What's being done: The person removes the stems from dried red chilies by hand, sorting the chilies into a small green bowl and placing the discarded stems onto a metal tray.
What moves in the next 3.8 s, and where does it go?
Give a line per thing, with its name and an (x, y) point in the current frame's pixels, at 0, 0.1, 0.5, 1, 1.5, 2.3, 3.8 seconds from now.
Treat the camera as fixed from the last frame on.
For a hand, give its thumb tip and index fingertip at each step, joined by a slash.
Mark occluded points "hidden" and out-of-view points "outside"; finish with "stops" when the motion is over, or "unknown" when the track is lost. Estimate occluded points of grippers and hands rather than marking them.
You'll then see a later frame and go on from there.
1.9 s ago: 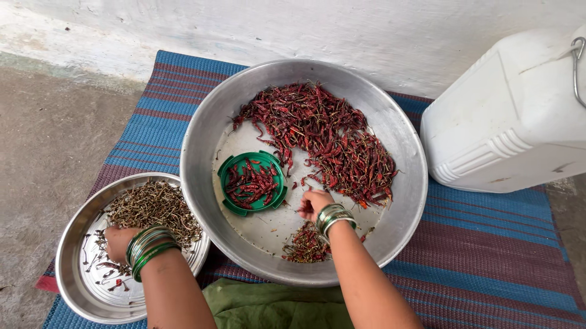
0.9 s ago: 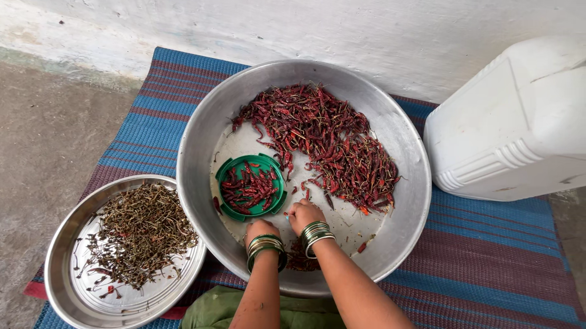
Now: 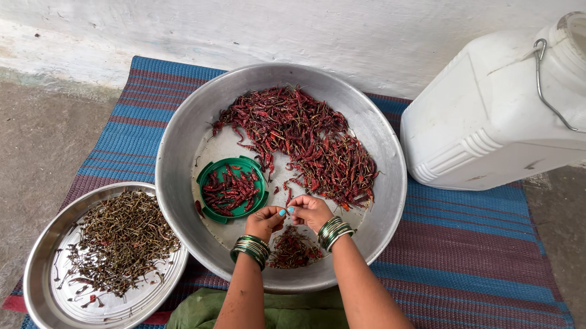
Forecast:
left hand: (282, 212)/(283, 211) (283, 213)/(286, 212) (259, 203)/(259, 201) (212, 136)/(214, 129) (240, 178)/(242, 172) (291, 243)/(287, 228) (275, 220)/(276, 216)
right hand: (293, 208)/(290, 206) (297, 209)/(294, 206) (289, 209)/(287, 207) (218, 217)/(215, 215) (294, 188)/(283, 180) (298, 249)/(296, 227) (319, 222)/(320, 207)

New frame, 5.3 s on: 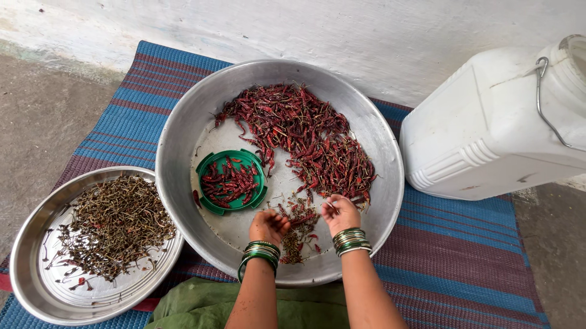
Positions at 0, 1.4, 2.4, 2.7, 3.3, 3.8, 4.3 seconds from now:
left hand: (267, 212)/(273, 213) (283, 214)/(284, 216) (269, 218)/(275, 216) (279, 223)/(286, 218) (290, 220)/(294, 220) (296, 227)/(298, 224) (299, 223)/(301, 223)
right hand: (332, 200)/(331, 198) (293, 221)/(295, 215) (333, 215)/(333, 209) (321, 223)/(323, 220) (312, 220)/(313, 218) (307, 222)/(301, 219) (311, 221)/(307, 218)

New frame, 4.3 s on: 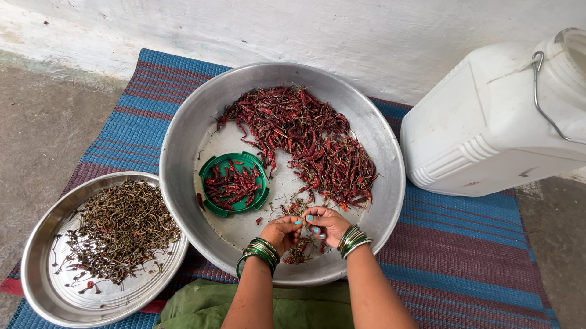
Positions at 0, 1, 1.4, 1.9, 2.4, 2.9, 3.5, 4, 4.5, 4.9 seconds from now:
left hand: (297, 223)/(299, 223) (269, 217)/(272, 216) (274, 214)/(282, 213) (291, 219)/(292, 223) (287, 216)/(288, 223) (268, 210)/(272, 215) (273, 212)/(276, 214) (295, 220)/(295, 223) (296, 216)/(299, 218) (274, 219)/(279, 216)
right hand: (310, 220)/(306, 217) (331, 202)/(330, 203) (309, 220)/(313, 217) (296, 224)/(298, 219) (295, 223)/(294, 218) (304, 203)/(305, 200) (309, 230)/(309, 227) (304, 227)/(300, 218) (307, 212)/(303, 211) (306, 225)/(303, 221)

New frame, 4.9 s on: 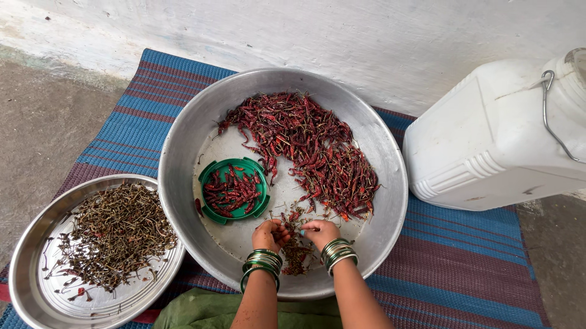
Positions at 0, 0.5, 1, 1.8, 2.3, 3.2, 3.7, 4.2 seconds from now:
small green plastic bowl: (233, 190) (233, 190) (233, 190) (233, 190) (233, 190) (252, 184) (246, 184) (243, 182)
handful of chili stems: (277, 235) hidden hidden (275, 229) (181, 196) hidden hidden hidden
left hand: (273, 225)/(278, 222) (293, 225)/(291, 224) (288, 226)/(289, 228) (268, 220)/(274, 219) (166, 188)/(172, 183) (145, 202)/(122, 195) (203, 179)/(203, 170) (267, 246)/(266, 227)
right hand: (306, 231)/(303, 227) (305, 226)/(302, 225) (296, 233)/(292, 226) (309, 205)/(304, 202) (260, 181)/(254, 170) (235, 231)/(224, 210) (248, 248)/(245, 248) (303, 223)/(302, 199)

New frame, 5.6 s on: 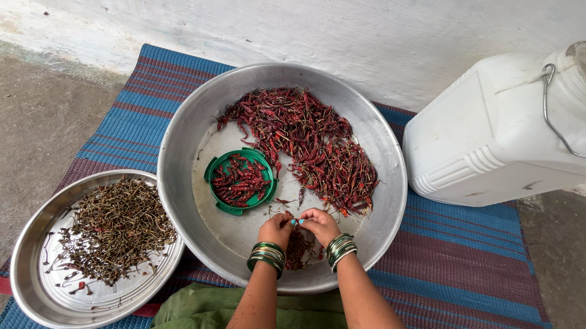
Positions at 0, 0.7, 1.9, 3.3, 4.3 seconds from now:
left hand: (293, 222)/(291, 220) (299, 221)/(301, 222) (282, 212)/(283, 219) (298, 240)/(297, 236) (136, 210)/(103, 225)
right hand: (302, 222)/(299, 219) (311, 217)/(305, 215) (291, 215)/(288, 212) (306, 235)/(308, 236) (290, 222)/(291, 219)

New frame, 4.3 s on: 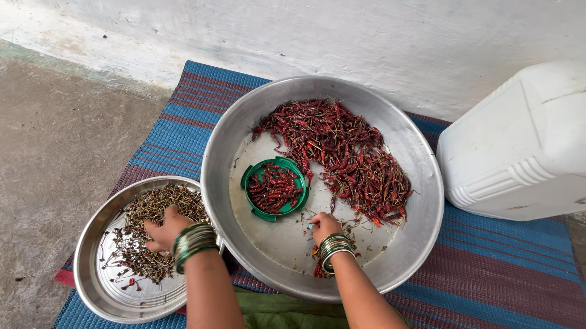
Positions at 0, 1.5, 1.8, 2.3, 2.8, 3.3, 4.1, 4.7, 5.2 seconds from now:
left hand: (174, 211)/(145, 224) (277, 203)/(282, 205) (284, 219)/(290, 221) (315, 226)/(315, 228) (295, 218)/(295, 220) (301, 232)/(297, 231) (305, 224)/(309, 229) (302, 231)/(299, 229) (302, 229)/(300, 227)
right hand: (314, 227)/(314, 225) (324, 219)/(322, 218) (314, 235)/(315, 235) (322, 224)/(319, 223) (332, 222)/(326, 221) (321, 234)/(321, 236) (325, 223)/(321, 220) (315, 237)/(317, 233) (315, 236)/(314, 229)

